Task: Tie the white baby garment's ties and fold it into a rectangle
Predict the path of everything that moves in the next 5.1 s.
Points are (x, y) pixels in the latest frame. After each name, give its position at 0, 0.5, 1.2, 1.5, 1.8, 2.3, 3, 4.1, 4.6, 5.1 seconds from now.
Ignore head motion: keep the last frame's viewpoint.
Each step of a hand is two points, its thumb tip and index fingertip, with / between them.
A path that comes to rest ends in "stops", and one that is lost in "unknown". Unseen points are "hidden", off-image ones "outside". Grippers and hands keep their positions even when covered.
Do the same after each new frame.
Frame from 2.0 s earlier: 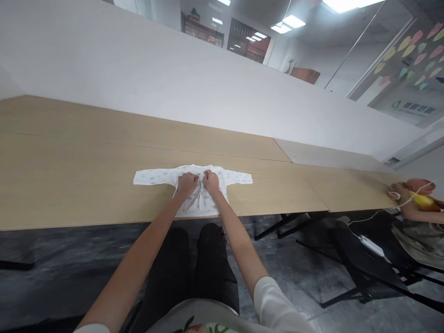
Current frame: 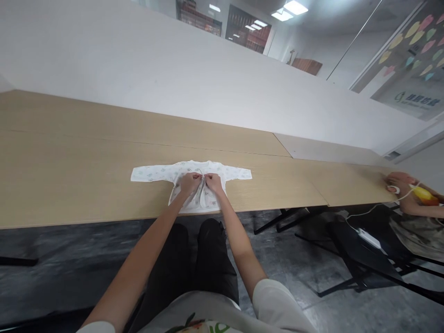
left hand: (200, 177)/(202, 177) (199, 177)/(202, 179) (199, 177)/(200, 177) (199, 177)/(199, 175) (198, 178)/(197, 172) (197, 178)/(196, 173) (198, 177)/(200, 175) (196, 191)/(198, 191) (200, 202)/(199, 202) (200, 202)/(201, 204)
right hand: (206, 177)/(201, 179) (203, 178)/(202, 178) (204, 178)/(201, 179) (205, 178)/(203, 180) (205, 179)/(203, 180) (203, 178)/(201, 180) (202, 177)/(202, 178) (199, 189)/(199, 190) (202, 188)/(201, 190) (206, 188)/(204, 190)

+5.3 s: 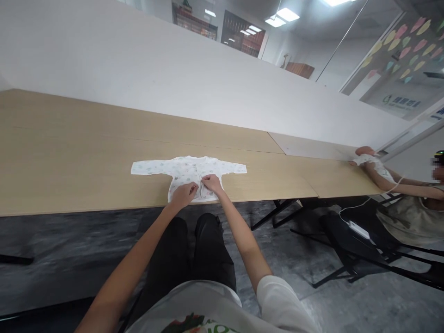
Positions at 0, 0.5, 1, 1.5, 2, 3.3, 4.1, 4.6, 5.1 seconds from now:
left hand: (196, 188)/(198, 190) (197, 180)/(198, 181) (196, 181)/(198, 181) (197, 180)/(196, 180) (195, 181)/(197, 179) (195, 181)/(195, 176) (194, 181)/(194, 177) (194, 182)/(195, 178) (193, 182)/(196, 181)

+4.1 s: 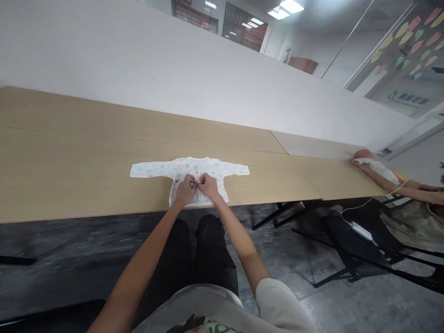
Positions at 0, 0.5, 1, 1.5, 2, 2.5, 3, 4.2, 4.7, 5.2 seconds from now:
white patterned baby shirt: (197, 181) (197, 180) (198, 181) (196, 184) (197, 186) (196, 184) (196, 144) (197, 182) stops
left hand: (196, 184)/(195, 179) (195, 184)/(196, 181) (194, 184)/(198, 183) (192, 190)/(194, 187) (173, 164)/(172, 164) (169, 161)/(167, 161) (162, 121)/(159, 124) (194, 187)/(197, 181) (198, 192)/(202, 186) (193, 180)/(193, 179)
right hand: (201, 185)/(200, 182) (200, 183)/(205, 181) (200, 184)/(202, 183) (203, 192)/(200, 190) (219, 163)/(217, 163) (220, 161)/(222, 163) (228, 129)/(230, 133) (243, 195)/(235, 191) (252, 187)/(254, 187) (191, 192)/(191, 190)

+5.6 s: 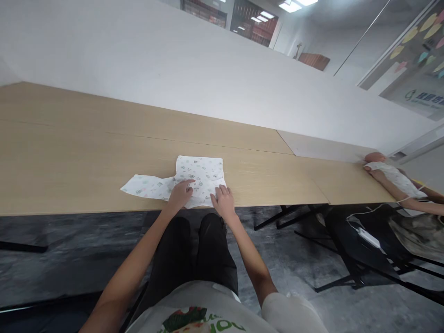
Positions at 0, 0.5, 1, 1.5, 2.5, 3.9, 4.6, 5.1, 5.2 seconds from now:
white patterned baby shirt: (199, 181) (203, 178) (203, 179) (202, 177) (202, 178) (201, 175) (201, 176) (201, 165) (200, 166)
left hand: (190, 189)/(195, 181) (196, 185)/(198, 182) (146, 178)/(137, 179) (206, 181)/(208, 168) (190, 183)/(193, 177) (189, 182)/(190, 174) (187, 182)/(187, 174) (189, 171)/(190, 166) (187, 170)/(188, 166)
right hand: (212, 195)/(214, 190) (217, 190)/(218, 186) (215, 182)/(215, 182) (207, 167)/(204, 172) (212, 182)/(211, 176) (225, 177)/(223, 177) (221, 182)/(220, 177) (218, 172)/(216, 169) (219, 170)/(216, 168)

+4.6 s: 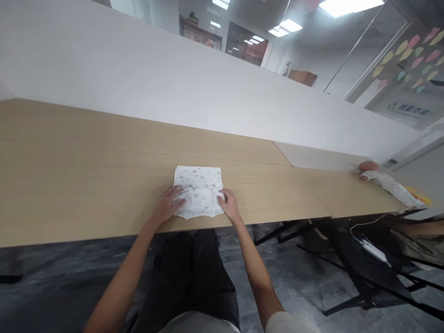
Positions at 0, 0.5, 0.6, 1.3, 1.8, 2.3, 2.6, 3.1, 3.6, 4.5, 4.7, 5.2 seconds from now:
white patterned baby shirt: (198, 191) (198, 180) (198, 181) (199, 178) (198, 178) (199, 179) (199, 184) stops
left hand: (184, 200)/(184, 190) (185, 187)/(187, 181) (184, 187)/(185, 181) (187, 191)/(188, 187) (187, 193)/(190, 189) (171, 194)/(178, 190) (171, 191)/(177, 191) (181, 178)/(178, 171) (180, 182)/(173, 171) (176, 194)/(174, 186) (173, 194)/(175, 189) (196, 203)/(202, 192)
right hand: (219, 197)/(218, 193) (216, 186)/(214, 183) (217, 185)/(214, 182) (211, 189)/(211, 188) (204, 194)/(207, 188) (227, 196)/(218, 195) (225, 192)/(222, 191) (223, 179)/(223, 175) (222, 183)/(222, 174) (223, 190)/(223, 185) (224, 189)/(224, 186) (226, 196)/(222, 190)

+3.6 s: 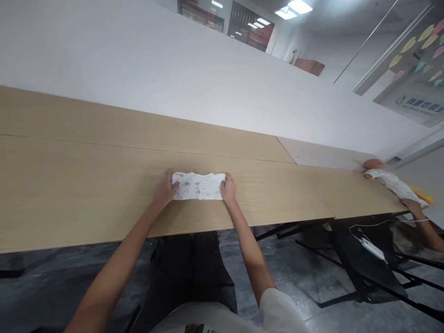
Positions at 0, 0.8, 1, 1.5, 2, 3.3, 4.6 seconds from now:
left hand: (179, 181)/(171, 169) (175, 195)/(173, 186) (172, 195)/(175, 189) (197, 204)/(202, 193) (201, 206)/(204, 194) (185, 188)/(186, 179) (180, 186)/(179, 180)
right hand: (223, 182)/(224, 173) (225, 190)/(224, 185) (226, 189)/(225, 186) (228, 196)/(223, 190) (225, 193)/(223, 186) (218, 185)/(218, 179) (221, 186)/(219, 182)

